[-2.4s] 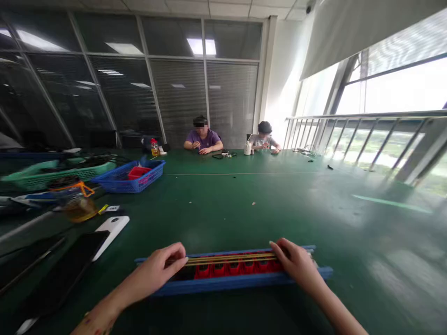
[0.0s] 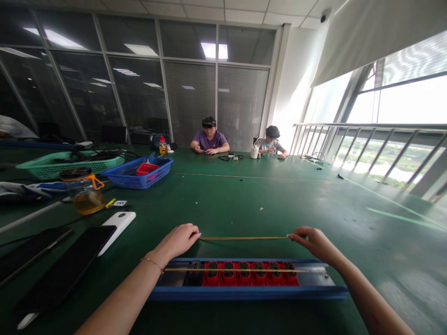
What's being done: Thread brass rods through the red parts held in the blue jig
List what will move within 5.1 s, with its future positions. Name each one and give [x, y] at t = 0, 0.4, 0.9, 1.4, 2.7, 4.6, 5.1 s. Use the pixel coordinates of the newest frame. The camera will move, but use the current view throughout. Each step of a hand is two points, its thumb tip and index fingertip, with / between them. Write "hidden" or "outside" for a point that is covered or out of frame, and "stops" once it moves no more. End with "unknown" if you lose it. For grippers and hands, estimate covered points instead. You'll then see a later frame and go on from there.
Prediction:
thin brass rod: [243, 238] [235, 238] [239, 238] [239, 238] [237, 238] [230, 238] [230, 238]
thin brass rod: [244, 239] [235, 239] [239, 240] [239, 240] [237, 240] [230, 240] [230, 240]
thin brass rod: [235, 271] [235, 271] [235, 271] [232, 266] [237, 242] [230, 242] [230, 242]
right hand: [289, 235]/[293, 244] [279, 238]/[272, 240] [290, 248]/[287, 254] [306, 260]/[301, 265] [278, 242]/[272, 241] [275, 240]/[269, 239] [274, 240]/[269, 240]

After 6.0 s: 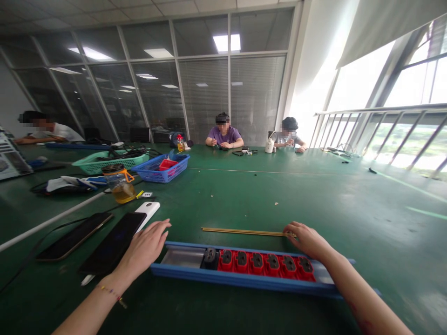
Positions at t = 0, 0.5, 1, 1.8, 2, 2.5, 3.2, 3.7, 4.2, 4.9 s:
thin brass rod: [243, 230] [243, 230] [243, 230] [251, 226] [251, 216] [250, 227] [253, 247] [252, 252] stops
thin brass rod: [243, 232] [243, 232] [243, 232] [251, 227] [252, 218] [250, 229] [253, 249] [253, 255] [253, 255] [248, 254]
thin brass rod: [243, 233] [243, 233] [243, 233] [251, 227] [252, 220] [250, 231] [254, 251] [253, 257] [252, 258] [248, 257]
left hand: [166, 234]/[171, 225] [129, 275]/[132, 260] [192, 226]/[203, 216] [220, 220]/[214, 227] [215, 208]/[215, 219] [206, 216]/[207, 219] [207, 237]/[208, 234] [209, 243]/[207, 244] [210, 244]/[208, 249] [212, 243]/[211, 245]
right hand: [289, 234]/[283, 234] [289, 235]/[284, 235] [296, 238]/[288, 238] [292, 227]/[291, 231] [295, 223]/[291, 226] [297, 237]/[295, 233] [309, 247]/[309, 254] [305, 254]/[308, 259] [302, 254]/[307, 259] [302, 252]/[303, 259]

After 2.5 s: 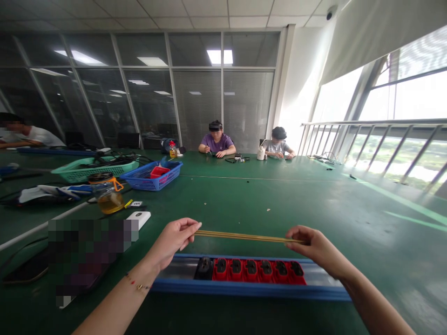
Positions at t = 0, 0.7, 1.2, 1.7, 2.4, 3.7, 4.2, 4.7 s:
thin brass rod: [244, 234] [247, 255] [246, 260] [246, 259] [245, 260] [252, 238] [243, 241] [245, 243]
thin brass rod: [244, 236] [248, 256] [248, 261] [248, 262] [243, 260] stops
thin brass rod: [244, 238] [248, 257] [248, 264] [247, 265] [243, 263] stops
left hand: [202, 225]/[202, 227] [202, 246]/[202, 243] [204, 252]/[202, 253] [205, 253]/[203, 259] [207, 252]/[206, 255] [214, 229]/[212, 231] [208, 238]/[208, 241] [214, 237]/[213, 242]
right hand: [288, 242]/[286, 238] [299, 251]/[299, 258] [296, 258]/[299, 263] [293, 259]/[298, 264] [293, 256]/[294, 263] [300, 248]/[295, 254] [297, 261]/[303, 268] [297, 261]/[299, 267]

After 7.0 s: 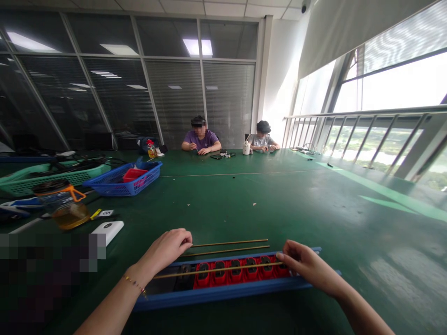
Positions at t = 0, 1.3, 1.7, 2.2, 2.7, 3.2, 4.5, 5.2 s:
thin brass rod: [230, 242] [230, 242] [230, 242] [218, 246] [224, 228] [231, 256] [231, 261] [231, 261]
thin brass rod: [226, 250] [227, 246] [227, 246] [218, 246] [225, 229] [231, 257] [231, 265] [225, 266]
thin brass rod: [220, 270] [226, 249] [223, 250] [218, 248] [225, 231] [232, 258] [230, 268] [224, 270]
left hand: [191, 242]/[190, 248] [195, 246]/[192, 251] [194, 246]/[194, 248] [171, 249]/[180, 249] [180, 240]/[182, 241] [184, 253]/[187, 252] [186, 261]/[187, 265] [191, 265]/[192, 271]
right hand: [280, 255]/[288, 262] [278, 235]/[281, 241] [263, 247]/[252, 236] [263, 245]/[253, 243] [267, 229]/[260, 232] [283, 246]/[280, 250] [277, 253]/[281, 256] [278, 251]/[278, 255]

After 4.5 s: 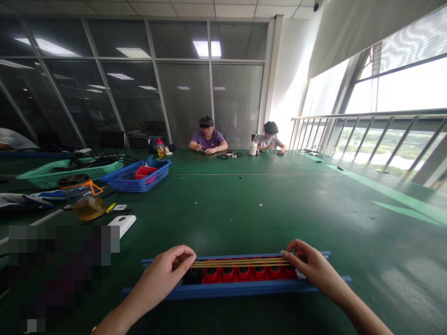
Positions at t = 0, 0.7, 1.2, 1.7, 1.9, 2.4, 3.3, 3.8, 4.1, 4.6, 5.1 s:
thin brass rod: [239, 259] [239, 258] [235, 245] [230, 228] [235, 230] [239, 234] stops
thin brass rod: [239, 262] [234, 263] [234, 263] [234, 263] [234, 263] [234, 263] [240, 244] [235, 238] [236, 236] [229, 238] [229, 238]
thin brass rod: [237, 265] [232, 267] [232, 267] [232, 267] [232, 267] [232, 267] [232, 267] [232, 267] [232, 267] [236, 268] [240, 242]
left hand: [195, 257]/[196, 260] [200, 260]/[200, 266] [185, 236]/[186, 236] [192, 225]/[191, 228] [198, 230]/[198, 233] [208, 239]/[206, 242] [198, 239]/[196, 246] [203, 240]/[199, 243] [204, 237]/[201, 238] [205, 266]/[201, 268] [190, 240]/[193, 243]
right hand: [284, 254]/[287, 258] [285, 252]/[285, 257] [285, 252]/[284, 257] [285, 251]/[284, 256] [285, 252]/[284, 257] [285, 252]/[284, 258] [288, 246]/[287, 256] [287, 247]/[293, 260] [287, 249]/[293, 261] [286, 250]/[293, 262] [292, 242]/[291, 253]

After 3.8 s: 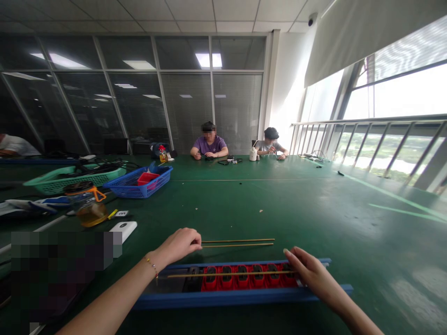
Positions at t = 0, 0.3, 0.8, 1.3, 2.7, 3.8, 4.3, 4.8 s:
thin brass rod: [236, 240] [236, 240] [236, 240] [236, 240] [236, 240] [247, 260] [240, 261] [237, 268]
thin brass rod: [234, 245] [236, 242] [228, 244] [228, 244] [237, 241] [249, 261] [242, 261] [239, 268]
thin brass rod: [230, 274] [230, 274] [235, 275] [239, 249] [237, 243] [249, 262] [242, 263] [238, 271]
left hand: [202, 246]/[199, 250] [204, 244]/[201, 245] [204, 272]/[200, 274] [190, 246]/[192, 250] [196, 242]/[200, 244] [211, 261]/[211, 265] [207, 261]/[205, 253] [195, 259]/[195, 266]
right hand: [286, 254]/[292, 267] [286, 255]/[292, 268] [285, 256]/[293, 269] [291, 249]/[290, 259] [286, 253]/[285, 258] [306, 242]/[295, 243] [290, 253]/[311, 273] [286, 262]/[292, 271]

